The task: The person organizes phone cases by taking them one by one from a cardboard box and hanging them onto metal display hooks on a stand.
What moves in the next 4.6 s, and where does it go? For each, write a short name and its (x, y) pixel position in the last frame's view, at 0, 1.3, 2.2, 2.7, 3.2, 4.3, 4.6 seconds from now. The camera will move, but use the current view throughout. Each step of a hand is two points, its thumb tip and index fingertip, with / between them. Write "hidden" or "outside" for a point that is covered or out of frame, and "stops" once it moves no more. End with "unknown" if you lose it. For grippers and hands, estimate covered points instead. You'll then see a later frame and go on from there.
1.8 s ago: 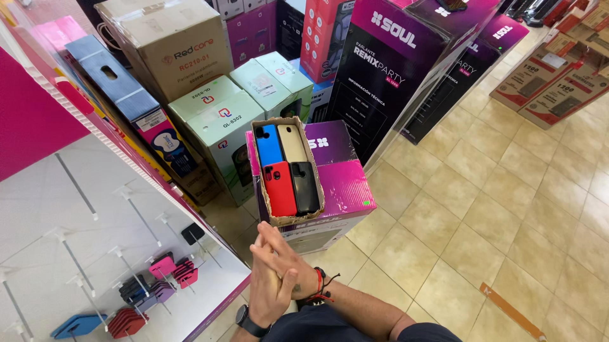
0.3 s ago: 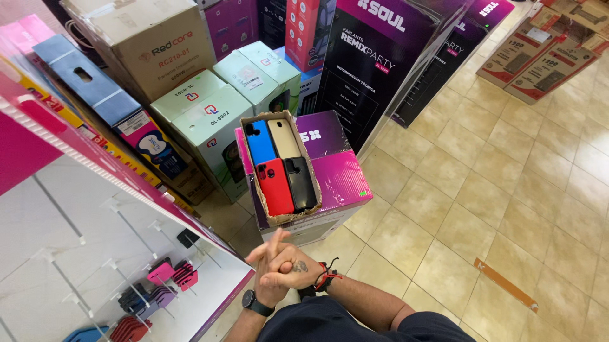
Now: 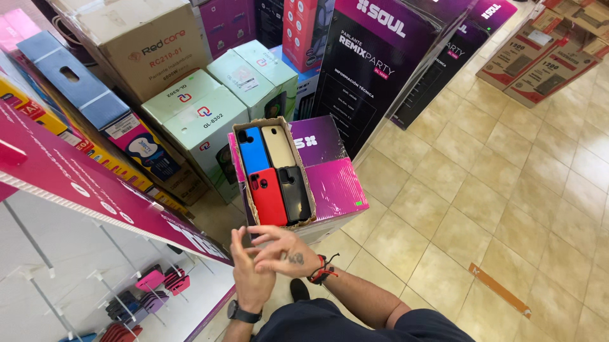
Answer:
red phone case: (267, 198) (275, 199) (203, 299) (173, 294) (153, 296) (189, 269) (171, 261)
left hand: (280, 254)/(237, 229) (255, 285)/(250, 275) (193, 310)/(184, 302) (160, 306)/(150, 297) (145, 302)/(130, 292) (179, 272)/(171, 261) (164, 263)/(160, 258)
right hand: (257, 271)/(252, 262) (291, 175)/(290, 170) (206, 280)/(203, 271) (188, 276)/(183, 253) (177, 278)/(169, 253) (206, 266)/(198, 243) (182, 263)/(178, 235)

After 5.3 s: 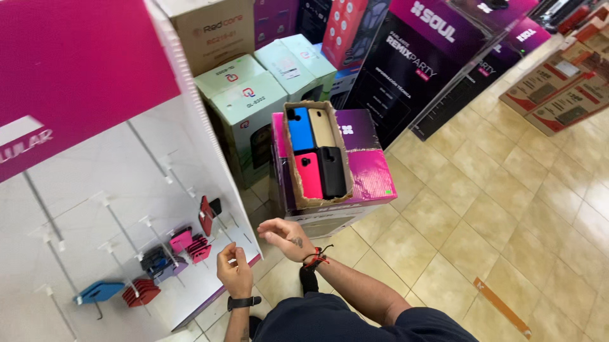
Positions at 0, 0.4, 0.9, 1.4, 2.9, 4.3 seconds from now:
glossy black phone case: (331, 172) (331, 172) (331, 172) (333, 169) (230, 250) (216, 220)
left hand: (237, 248)/(232, 242) (290, 205)/(293, 201) (327, 186)/(314, 175) (330, 182)/(320, 177) (229, 268)/(215, 252) (250, 269)/(244, 255)
right hand: (265, 233)/(259, 227) (324, 192)/(320, 190) (350, 189)/(345, 189) (349, 189)/(344, 188) (245, 259)/(240, 232) (259, 243)/(251, 230)

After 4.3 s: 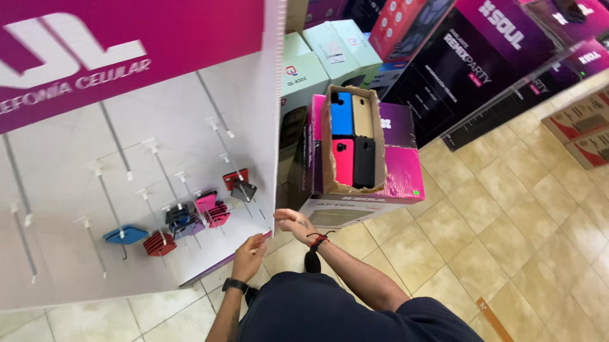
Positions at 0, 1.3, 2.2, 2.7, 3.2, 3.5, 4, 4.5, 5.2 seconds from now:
pink phone case: (344, 161) (334, 166) (355, 148) (303, 213) (224, 252) (213, 239) (215, 214) (196, 207) (196, 207)
left hand: (266, 243)/(261, 228) (324, 207)/(325, 204) (310, 223)/(311, 218) (279, 227)/(272, 209) (215, 252)/(206, 244) (210, 243)/(197, 229) (222, 225)/(202, 205) (218, 224)/(192, 206) (262, 245)/(264, 239)
right hand: (279, 220)/(273, 206) (337, 162)/(343, 159) (363, 141)/(365, 140) (312, 201)/(314, 196) (237, 247)/(234, 233) (228, 239)/(223, 220) (236, 219)/(226, 193) (232, 219)/(223, 189) (299, 226)/(293, 225)

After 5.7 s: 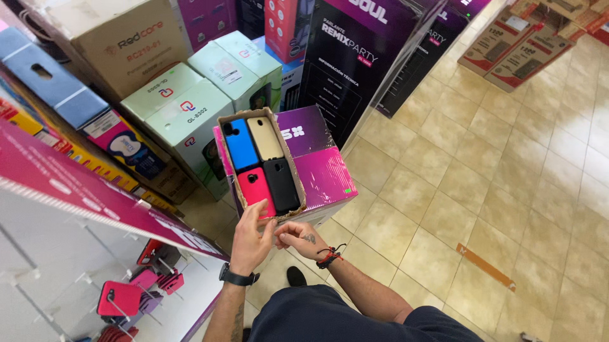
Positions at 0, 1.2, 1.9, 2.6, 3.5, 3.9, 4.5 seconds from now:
matte black phone case: (282, 185) (276, 186) (219, 274) (143, 324) (123, 305) stops
left hand: (272, 220)/(268, 200) (268, 199)/(255, 182) (206, 284)/(200, 269) (146, 337)/(117, 329) (155, 321)/(116, 317) (190, 320)/(192, 312) (260, 228)/(260, 212)
right hand: (279, 233)/(273, 232) (297, 219)/(292, 214) (239, 275)/(234, 244) (163, 324)/(149, 301) (167, 301)/(150, 275) (205, 295)/(197, 291) (270, 254)/(265, 250)

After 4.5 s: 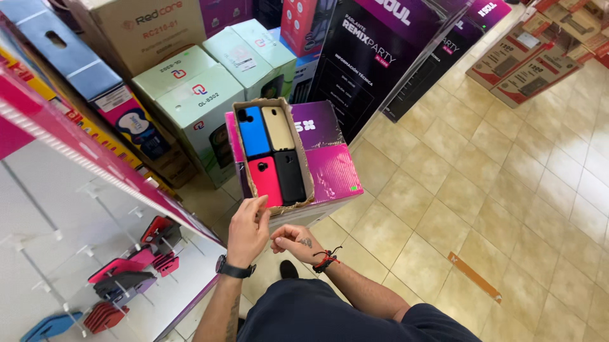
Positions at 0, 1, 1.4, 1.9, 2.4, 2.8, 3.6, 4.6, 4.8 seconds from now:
matte black phone case: (290, 177) (290, 178) (286, 180) (230, 247) (148, 337) (107, 338) (91, 306) (88, 302) (88, 302)
left hand: (268, 212)/(270, 196) (288, 183)/(280, 178) (277, 188)/(269, 178) (223, 256)/(204, 240) (145, 341)/(125, 336) (119, 341)/(82, 338) (109, 319)/(70, 307) (202, 280)/(208, 273) (225, 261)/(232, 255)
right hand: (274, 239)/(269, 235) (297, 225)/(292, 223) (307, 202)/(308, 191) (253, 257)/(252, 222) (179, 332)/(167, 301) (135, 335)/(124, 306) (127, 309)/(112, 277) (240, 241)/(234, 234) (269, 215)/(265, 209)

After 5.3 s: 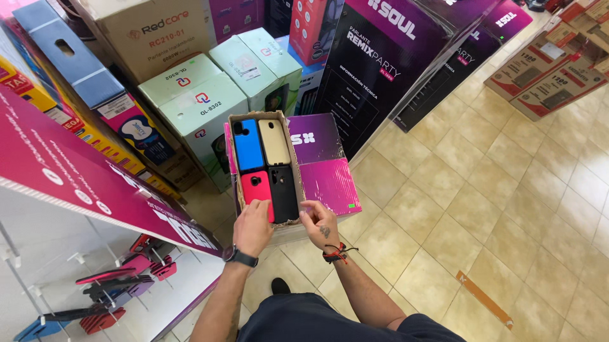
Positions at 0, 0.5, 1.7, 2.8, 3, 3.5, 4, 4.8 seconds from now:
textured black phone case: (283, 193) (284, 194) (211, 268) (101, 325) (101, 322) (91, 317) (84, 319) (84, 319)
left hand: (267, 217)/(273, 205) (283, 209)/(269, 205) (202, 278)/(197, 268) (112, 339)/(83, 322) (114, 336)/(87, 318) (113, 327)/(81, 309) outside (186, 287)/(200, 299)
right hand: (301, 212)/(299, 205) (300, 214)/(303, 201) (233, 271)/(232, 241) (123, 320)/(116, 296) (121, 320)/(116, 296) (113, 319)/(114, 283) (145, 320)/(140, 311) (273, 207)/(272, 203)

